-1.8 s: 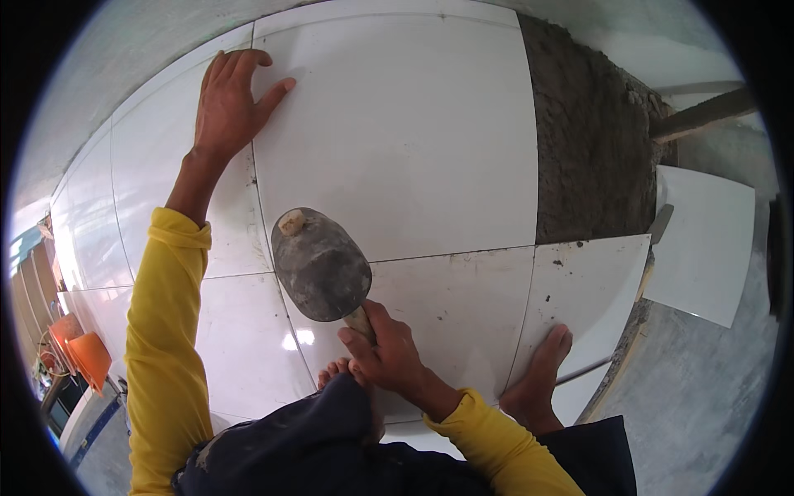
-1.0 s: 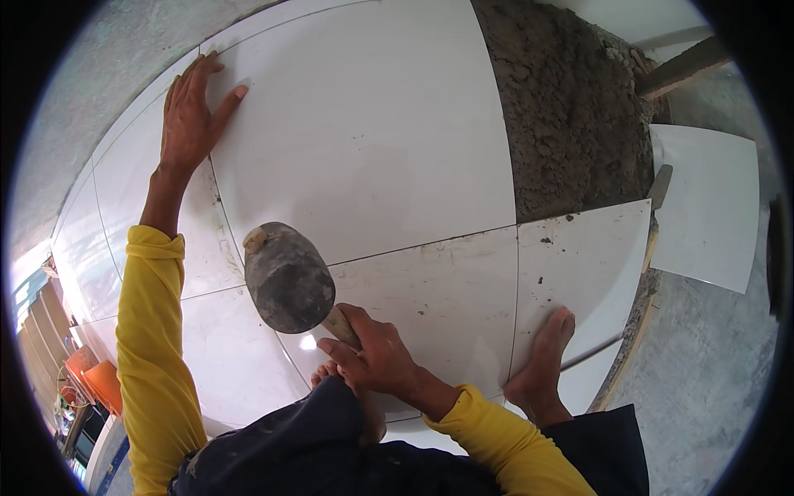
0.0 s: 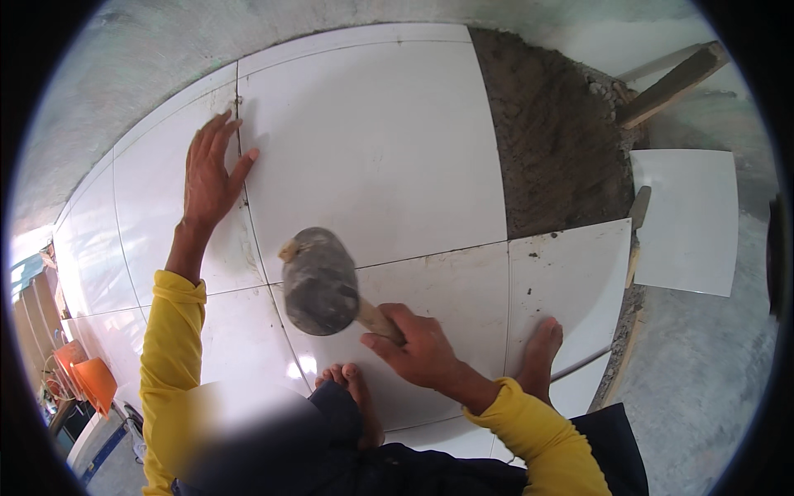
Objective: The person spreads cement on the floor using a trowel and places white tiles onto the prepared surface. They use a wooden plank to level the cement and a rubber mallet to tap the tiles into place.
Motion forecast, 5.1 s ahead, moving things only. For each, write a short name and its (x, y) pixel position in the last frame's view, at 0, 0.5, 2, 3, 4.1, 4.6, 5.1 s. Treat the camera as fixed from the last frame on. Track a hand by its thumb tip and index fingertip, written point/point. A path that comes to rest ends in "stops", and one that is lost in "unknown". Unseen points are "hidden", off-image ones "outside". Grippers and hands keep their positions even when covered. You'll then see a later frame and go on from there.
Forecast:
rubber mallet with wooden handle: (333, 290) (685, 171) (618, 99) (600, 100) (586, 104) (639, 106) (589, 77)
left hand: (250, 152)/(237, 120) (249, 175)/(237, 118) (233, 210)/(233, 118) (232, 214)/(232, 120) (234, 211)/(233, 120) (233, 212)/(233, 122) (240, 207)/(241, 115)
right hand: (368, 340)/(380, 311) (665, 141)/(649, 143) (605, 74)/(598, 82) (596, 77)/(588, 85) (576, 77)/(564, 85) (620, 74)/(613, 77) (569, 51)/(560, 50)

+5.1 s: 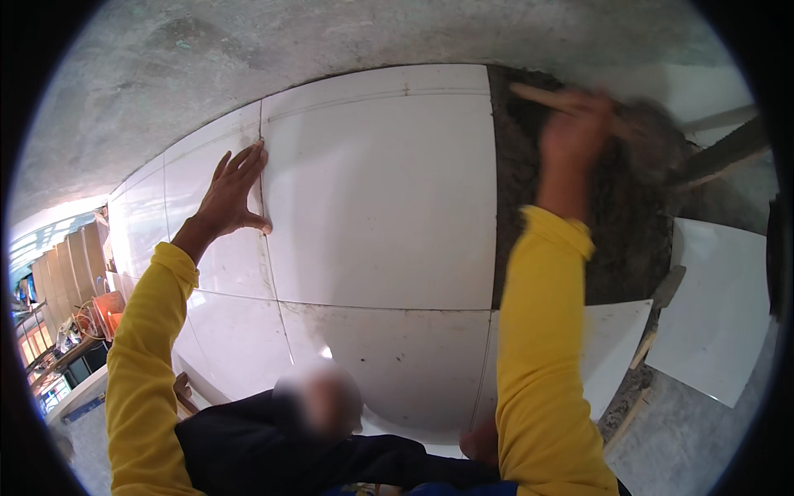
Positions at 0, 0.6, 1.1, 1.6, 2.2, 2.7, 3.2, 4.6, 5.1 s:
rubber mallet with wooden handle: (623, 130) (609, 158) (647, 191) (627, 171) (657, 292) (640, 316) (624, 323) (623, 312) (619, 319)
left hand: (262, 234)/(264, 155) (258, 238)/(260, 159) (257, 237)/(259, 157) (259, 233)/(261, 154) (288, 145)/(275, 118) (297, 160)/(285, 138) (325, 188)/(314, 168) (245, 170)/(238, 159) (269, 213)/(266, 186)
right hand: (603, 95)/(590, 94) (599, 116)/(582, 126) (652, 153)/(627, 157) (622, 126)/(617, 138) (665, 254)/(645, 271) (631, 302)/(632, 301) (614, 313)/(612, 312) (613, 304)/(617, 309) (608, 307)/(615, 313)

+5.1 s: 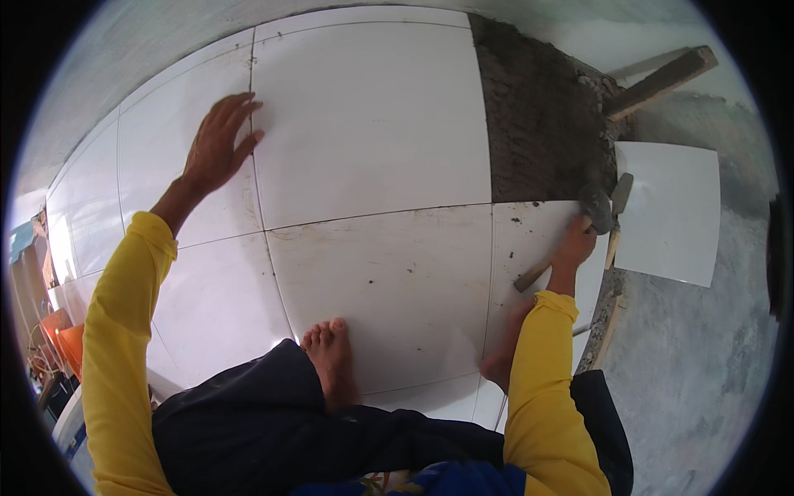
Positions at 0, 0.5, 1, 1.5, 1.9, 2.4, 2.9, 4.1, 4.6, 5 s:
rubber mallet with wooden handle: (587, 223) (613, 208) (623, 301) (605, 293) (617, 285) stops
metal trowel with wooden handle: (618, 211) (618, 211) (618, 211) (618, 211) (618, 211) (625, 199) (508, 68) (593, 171) (616, 136) (590, 144)
left hand: (255, 133)/(257, 102) (330, 253)/(354, 224) (351, 264)/(372, 231) (317, 281)/(333, 238) (306, 291)/(316, 242) (315, 293)/(320, 244) (296, 268)/(301, 222) (290, 257)/(295, 228) (282, 263)/(286, 223) (201, 317)/(192, 267)
right hand: (575, 214)/(580, 223) (600, 209)/(602, 215) (610, 304)/(607, 308) (590, 292)/(592, 298) (601, 254)/(609, 255) (608, 234)/(617, 232) (521, 112)/(527, 95) (595, 213)/(606, 197) (615, 178)/(621, 167) (598, 164)/(600, 154)

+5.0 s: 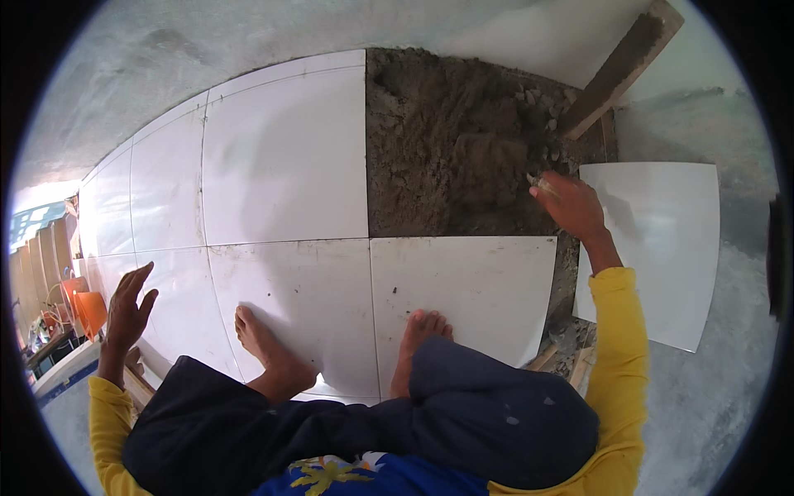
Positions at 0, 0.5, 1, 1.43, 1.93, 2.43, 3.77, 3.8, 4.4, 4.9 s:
metal trowel with wooden handle: (502, 167) (487, 194) (468, 197) (523, 115) (424, 97) (430, 120) (368, 89) (379, 88) (383, 110) (431, 89)
left hand: (151, 295)/(149, 264) (176, 321)/(172, 289) (184, 325)/(180, 295) (180, 326)/(173, 297) (177, 322)/(168, 294) (177, 325)/(169, 296) (189, 332)/(179, 305) stops
right hand: (533, 191)/(542, 179) (527, 221)/(531, 201) (509, 224)/(517, 204) (522, 154)/(530, 148) (440, 135)/(449, 134) (429, 149)/(434, 149) (369, 112)/(371, 122) (379, 111)/(382, 121) (386, 144)/(397, 143) (432, 101)/(433, 108)

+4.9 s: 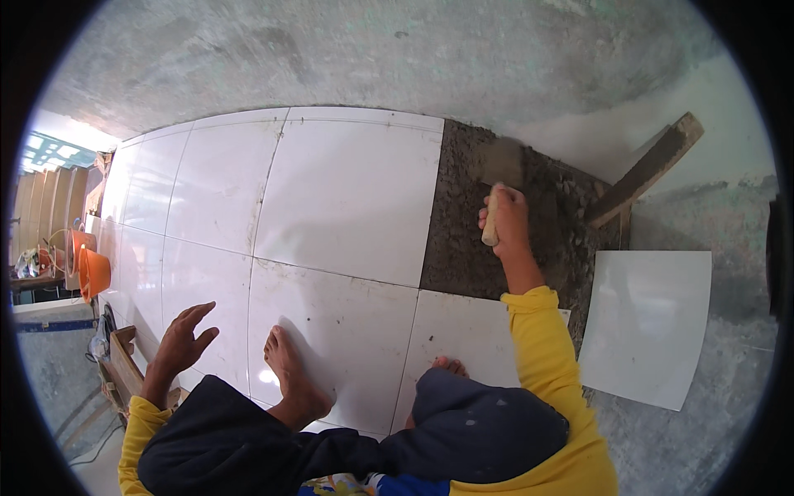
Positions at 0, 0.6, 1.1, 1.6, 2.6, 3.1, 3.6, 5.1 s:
metal trowel with wooden handle: (501, 172) (470, 195) (529, 254) (555, 232) (602, 277) (582, 246) (576, 250) (577, 221)
cement-stained wooden plank: (645, 170) (645, 170) (645, 170) (645, 170) (613, 176) (569, 194) (551, 185) (532, 168)
left hand: (216, 333)/(212, 305) (221, 328)/(219, 301) (217, 316)/(219, 289) (268, 264)/(276, 234) (623, 153)/(645, 127) (561, 206)/(577, 166) (549, 183)/(548, 142) (529, 144)/(497, 168)
right hand: (498, 182)/(495, 187) (484, 211)/(474, 215) (516, 293)/(524, 285) (533, 276)/(543, 270) (576, 329)/(579, 317) (576, 318)/(596, 294) (569, 283)/(566, 281) (573, 250)/(579, 250)

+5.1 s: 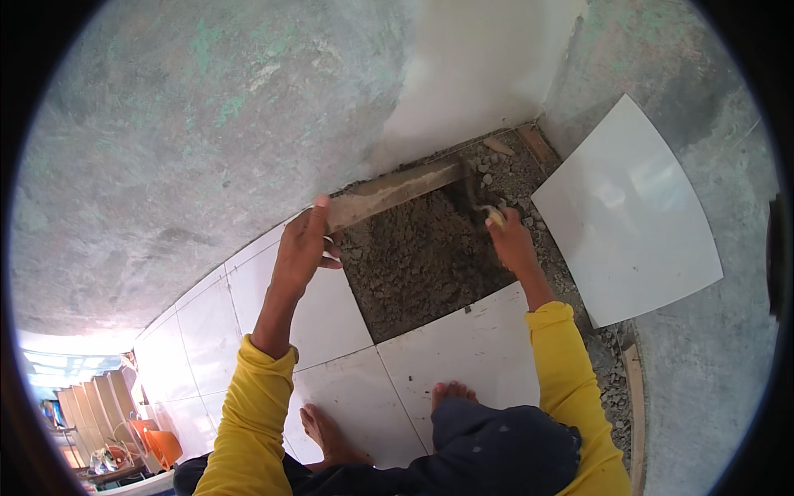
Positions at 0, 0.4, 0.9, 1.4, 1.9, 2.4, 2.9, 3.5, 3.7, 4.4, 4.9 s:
metal trowel with wooden handle: (474, 195) (477, 196) (484, 284) (430, 259) (504, 242) (509, 210) (524, 213) (512, 252) (592, 312) (689, 466) (686, 448)
cement-stained wooden plank: (387, 193) (396, 208) (404, 216) (413, 225) (406, 227) (408, 231) (403, 225) (459, 253) (547, 307) (672, 434) (660, 428)
left hand: (328, 199)/(336, 229) (333, 209)/(335, 213) (336, 207)/(336, 212) (353, 240)/(344, 224) (345, 237)/(344, 229) (338, 242)/(340, 242) (295, 228)/(306, 228) (307, 211)/(316, 205) (560, 298)/(534, 277) (555, 336)/(559, 300) (318, 297)/(320, 275)
right hand: (489, 222)/(498, 216) (478, 232)/(460, 247) (476, 333)/(468, 342) (504, 295)/(512, 261) (511, 292)/(501, 294) (513, 261)/(525, 251) (516, 264)/(528, 253) (503, 321)/(542, 300) (564, 369)/(605, 359) (667, 434)/(666, 448) (663, 422)/(658, 440)

